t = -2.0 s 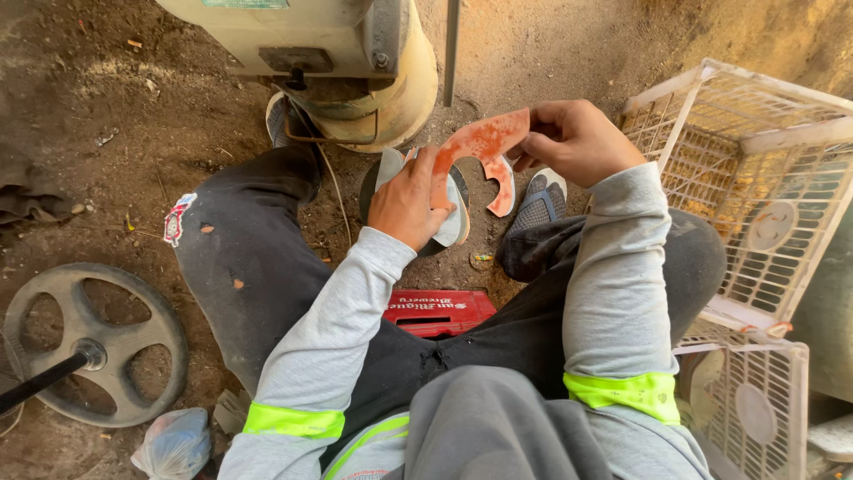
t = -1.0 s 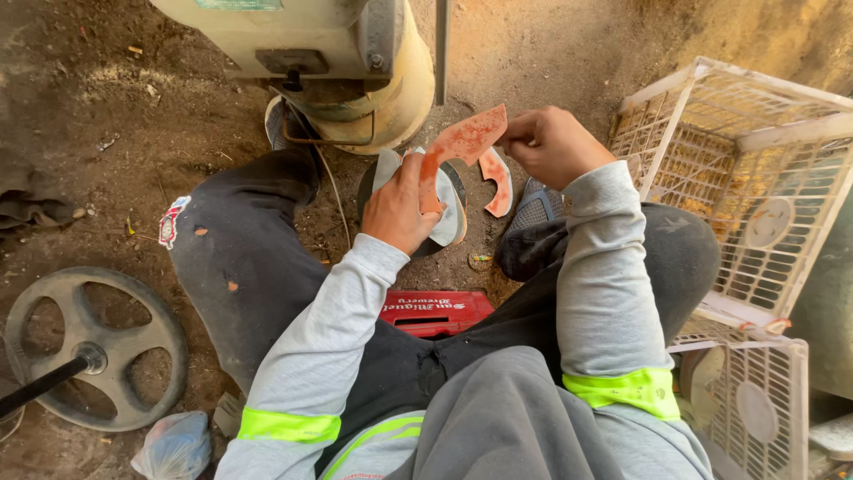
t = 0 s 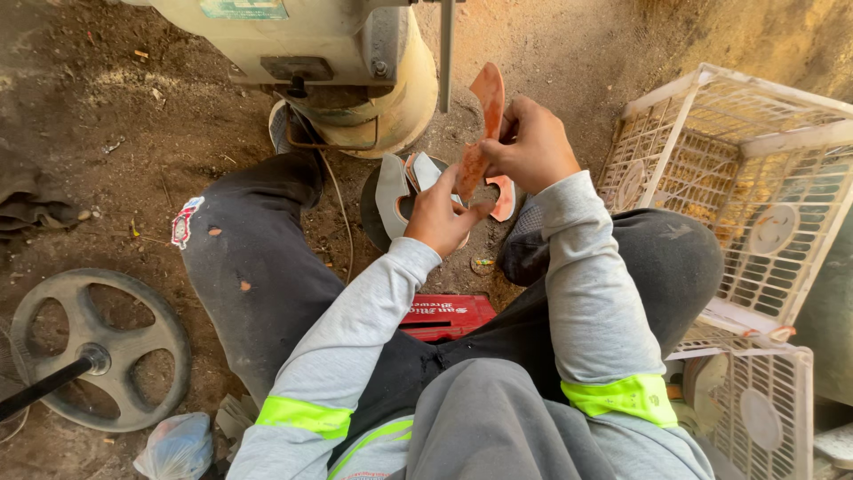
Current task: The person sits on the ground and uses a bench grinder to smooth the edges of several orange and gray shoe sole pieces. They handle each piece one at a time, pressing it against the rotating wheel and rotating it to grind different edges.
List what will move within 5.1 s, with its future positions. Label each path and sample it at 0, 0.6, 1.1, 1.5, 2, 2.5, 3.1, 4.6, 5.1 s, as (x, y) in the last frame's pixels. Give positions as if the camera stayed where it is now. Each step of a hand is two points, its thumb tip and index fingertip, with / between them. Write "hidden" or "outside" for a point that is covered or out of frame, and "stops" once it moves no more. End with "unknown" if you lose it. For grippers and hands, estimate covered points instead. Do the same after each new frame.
orange curved sole piece: (485, 136) (454, 87) (479, 156) (449, 169) (461, 125) (464, 142) (453, 95) (473, 159) (464, 87)
left hand: (490, 207)/(461, 165) (463, 138)/(468, 143) (451, 206)/(437, 184) (448, 183)/(440, 188) (472, 181)/(471, 152) (457, 199)/(447, 166) (463, 159)/(465, 134) (459, 211)/(451, 178) (475, 142)/(476, 137)
right hand: (485, 143)/(503, 134) (479, 83)/(462, 35) (532, 122)/(512, 112) (470, 182)/(463, 170) (475, 98)/(469, 83) (499, 134)/(472, 118) (479, 95)/(459, 56) (514, 146)/(489, 133) (489, 87)/(472, 33)

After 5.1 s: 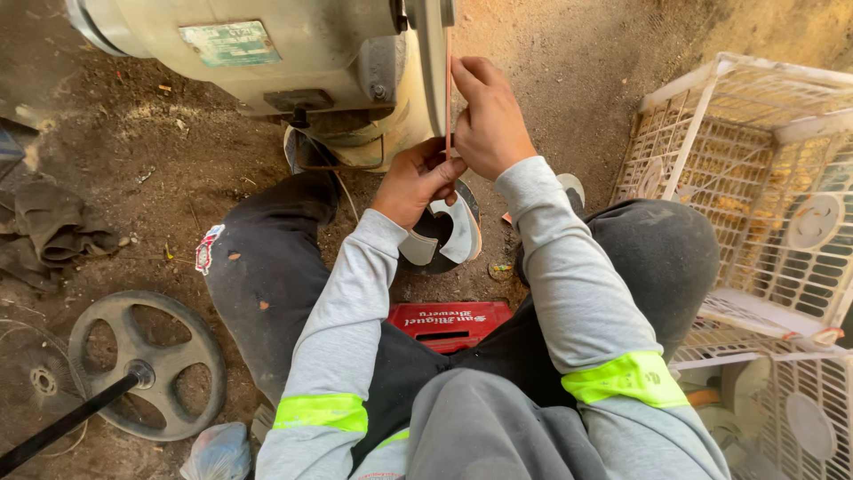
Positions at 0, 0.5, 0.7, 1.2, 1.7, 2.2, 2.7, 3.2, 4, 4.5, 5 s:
orange curved sole piece: (449, 107) (454, 178) (461, 152) (453, 135) (478, 181) (475, 214) (472, 180) (440, 112) (445, 140) (454, 147) (447, 152)
left hand: (463, 161)/(466, 154) (446, 223)/(438, 191) (456, 217)/(442, 180) (463, 201)/(468, 179) (505, 245)/(472, 235) (496, 262)/(467, 241) (465, 235)/(443, 187) (454, 154)/(464, 155) (458, 169)/(469, 164) (474, 204)/(460, 164) (468, 203)/(454, 175)
right hand: (474, 104)/(452, 54) (492, 173)/(468, 157) (489, 144)/(467, 124) (473, 146)/(453, 87) (490, 218)/(491, 136) (502, 210)/(502, 210) (516, 125)/(500, 120) (469, 106)/(442, 64) (468, 124)/(444, 86) (482, 131)/(459, 121) (477, 143)/(451, 135)

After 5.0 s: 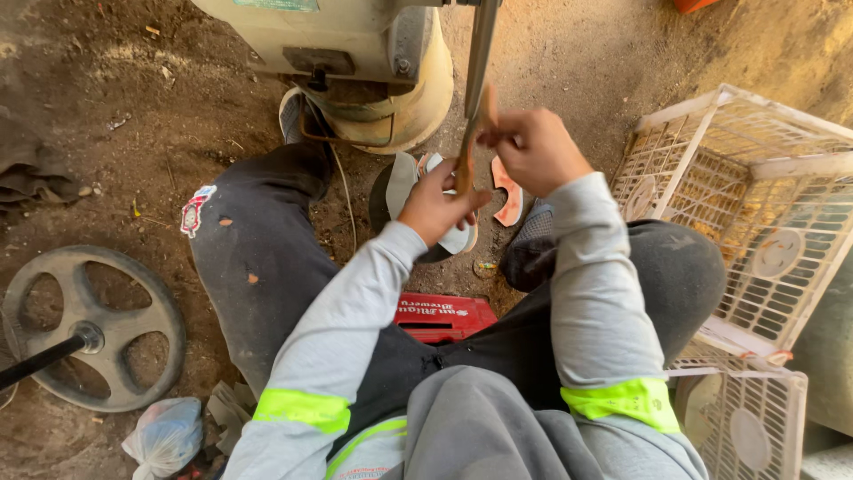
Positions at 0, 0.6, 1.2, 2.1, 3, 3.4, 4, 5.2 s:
orange curved sole piece: (472, 144) (475, 150) (467, 155) (473, 142) (512, 175) (492, 120) (475, 138) (496, 173)
left hand: (486, 198)/(472, 169) (483, 178)/(488, 171) (481, 181)/(486, 171) (485, 194)/(481, 176) (480, 215)/(453, 158) (488, 188)/(485, 161) (473, 214)/(473, 193) (453, 221)/(457, 192)
right hand: (506, 138)/(480, 127) (491, 125)/(474, 91) (490, 134)/(473, 115) (519, 112)/(496, 112) (518, 171)/(526, 162) (495, 131)/(489, 125) (491, 154)/(464, 134) (519, 187)/(497, 177)

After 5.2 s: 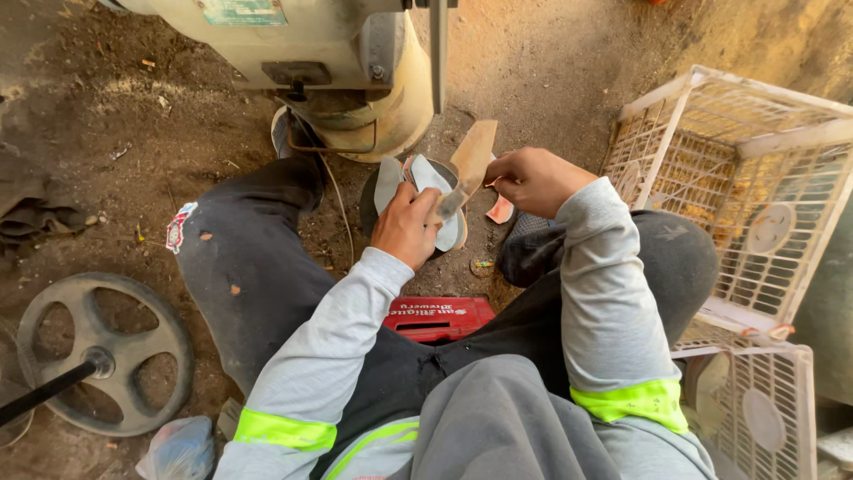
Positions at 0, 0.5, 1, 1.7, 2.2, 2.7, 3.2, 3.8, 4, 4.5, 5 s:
orange curved sole piece: (465, 176) (477, 131) (472, 156) (460, 218) (450, 209) stops
gray curved sole piece: (386, 185) (386, 185) (386, 185) (386, 185) (391, 194) (385, 197) (423, 203) (467, 174) (455, 143) (448, 146) (442, 118)
left hand: (437, 225)/(438, 196) (472, 195)/(470, 170) (466, 230)/(463, 206) (395, 219)/(376, 195) (401, 201)/(374, 172) (391, 210)/(370, 191) (415, 196)/(357, 149) (453, 220)/(440, 186) (469, 189)/(471, 174) (456, 197)/(448, 176) (457, 169)/(458, 158)
right hand: (498, 187)/(476, 178) (481, 134)/(459, 107) (481, 172)/(459, 150) (472, 197)/(469, 190) (464, 188)/(465, 167) (469, 180)/(472, 157) (463, 196)/(456, 183) (499, 112)/(491, 113) (474, 114)/(458, 89) (477, 126)/(459, 107) (467, 102)/(449, 79)

